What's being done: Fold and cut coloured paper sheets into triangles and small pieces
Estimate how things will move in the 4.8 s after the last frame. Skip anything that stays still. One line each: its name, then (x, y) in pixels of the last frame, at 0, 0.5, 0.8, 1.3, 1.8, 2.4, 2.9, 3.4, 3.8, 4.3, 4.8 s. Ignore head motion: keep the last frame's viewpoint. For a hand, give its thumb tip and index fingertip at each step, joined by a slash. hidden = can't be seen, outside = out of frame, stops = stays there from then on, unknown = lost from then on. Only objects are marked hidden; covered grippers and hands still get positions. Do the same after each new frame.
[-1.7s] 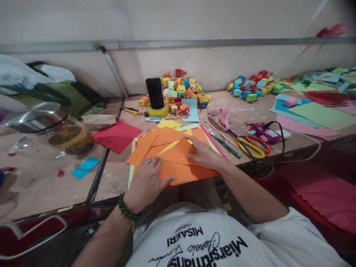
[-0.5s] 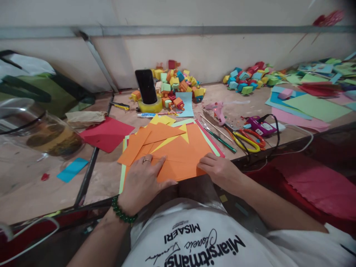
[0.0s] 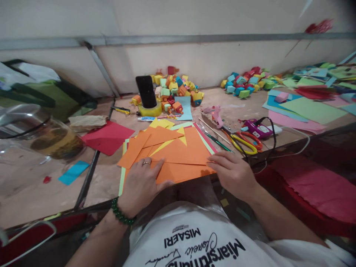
orange square paper sheet: (178, 162) (172, 163) (174, 163) (172, 154) (173, 165) (165, 175) (172, 165) (174, 169) (175, 170) (176, 167) (173, 160)
left hand: (170, 179)/(162, 160) (161, 179)/(154, 162) (157, 179)/(152, 163) (161, 167)/(155, 151) (152, 169)/(158, 164) (158, 187)/(157, 160) (156, 184)/(154, 160) (163, 169)/(147, 143) (143, 180)/(162, 167) (157, 172)/(162, 177) (157, 164)/(150, 174)
right hand: (212, 164)/(199, 168) (191, 167)/(186, 166) (207, 167)/(201, 166) (179, 162)/(184, 143) (181, 156)/(181, 137) (190, 154)/(177, 154) (194, 153)/(190, 159) (187, 170)/(183, 162) (196, 170)/(190, 169) (189, 162)/(188, 164) (181, 157)/(181, 138)

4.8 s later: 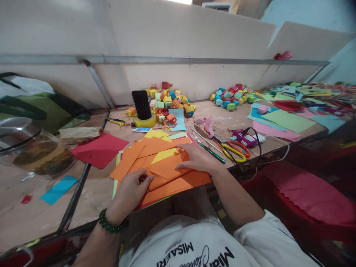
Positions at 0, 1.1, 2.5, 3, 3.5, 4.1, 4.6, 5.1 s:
orange square paper sheet: (168, 171) (167, 180) (167, 180) (169, 180) (163, 167) (165, 168) (164, 173) (161, 173)
left hand: (153, 175)/(145, 186) (154, 176)/(148, 183) (146, 178)/(145, 182) (143, 177)/(139, 184) (144, 166)/(138, 172) (147, 164)/(154, 153) (143, 175)/(162, 176) (140, 175)/(161, 180)
right hand: (176, 168)/(176, 148) (181, 174)/(188, 171) (187, 162)/(191, 161) (187, 161)/(191, 161) (179, 152)/(185, 149) (177, 159)/(177, 151) (180, 167)/(167, 175) (172, 178)/(162, 185)

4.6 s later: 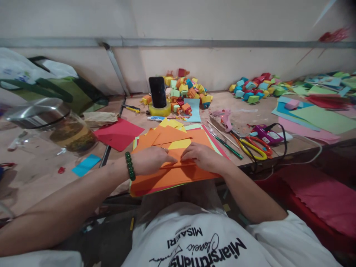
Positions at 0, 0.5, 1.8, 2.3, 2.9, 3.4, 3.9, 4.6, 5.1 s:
left hand: (158, 161)/(176, 164) (155, 161)/(175, 168) (167, 174)/(174, 170) (163, 175)/(177, 170) (154, 178)/(164, 172) (151, 182)/(161, 172) (155, 177)/(164, 171) (166, 161)/(159, 147) (175, 180)/(186, 173)
right hand: (194, 157)/(180, 163) (185, 167)/(175, 172) (183, 171)/(180, 171) (197, 171)/(195, 173) (183, 172)/(178, 173) (209, 169)/(202, 171) (197, 166)/(185, 167) (208, 169)/(198, 170) (204, 167)/(196, 160)

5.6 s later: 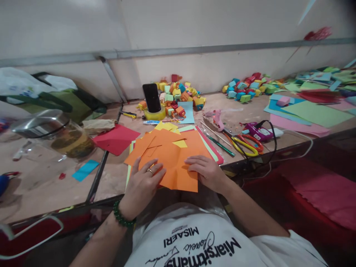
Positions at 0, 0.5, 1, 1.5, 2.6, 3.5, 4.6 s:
left hand: (154, 173)/(165, 174) (156, 179)/(166, 177) (162, 169)/(166, 169) (164, 166)/(155, 174) (163, 165)/(159, 169) (157, 168)/(155, 173) (156, 165)/(152, 176)
right hand: (193, 168)/(188, 173) (203, 173)/(185, 171) (192, 166)/(186, 153) (192, 158)/(189, 144) (186, 158)/(193, 156) (189, 151)/(195, 146) (192, 151)/(197, 149)

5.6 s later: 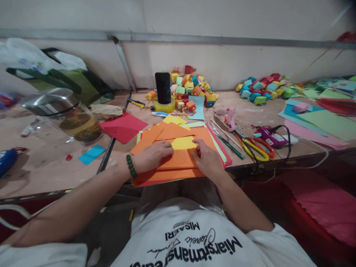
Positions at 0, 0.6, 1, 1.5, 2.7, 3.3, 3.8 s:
left hand: (162, 154)/(169, 158) (161, 166)/(179, 167) (159, 167)/(176, 168) (163, 173)/(176, 171) (145, 184)/(158, 175) (169, 170)/(167, 148) (158, 151)/(163, 158)
right hand: (195, 151)/(191, 142) (189, 166)/(178, 172) (186, 173)/(188, 177) (203, 169)/(198, 175) (214, 170)/(204, 173) (191, 162)/(191, 143) (200, 163)/(196, 158)

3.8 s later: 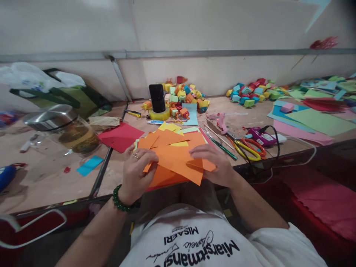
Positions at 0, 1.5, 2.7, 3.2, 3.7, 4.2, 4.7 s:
orange square paper sheet: (177, 160) (173, 157) (178, 159) (182, 163) (183, 160) (180, 166) (179, 170)
left hand: (153, 158)/(158, 164) (172, 183)/(174, 176) (162, 166)/(163, 152) (170, 182)/(170, 171) (164, 165)/(161, 145) (168, 183)/(179, 177) (148, 183)/(166, 174)
right hand: (193, 166)/(188, 162) (186, 165)/(188, 168) (194, 160)/(198, 139) (208, 168)/(198, 168) (211, 167)/(201, 169) (193, 166)/(188, 170) (195, 181)/(192, 173)

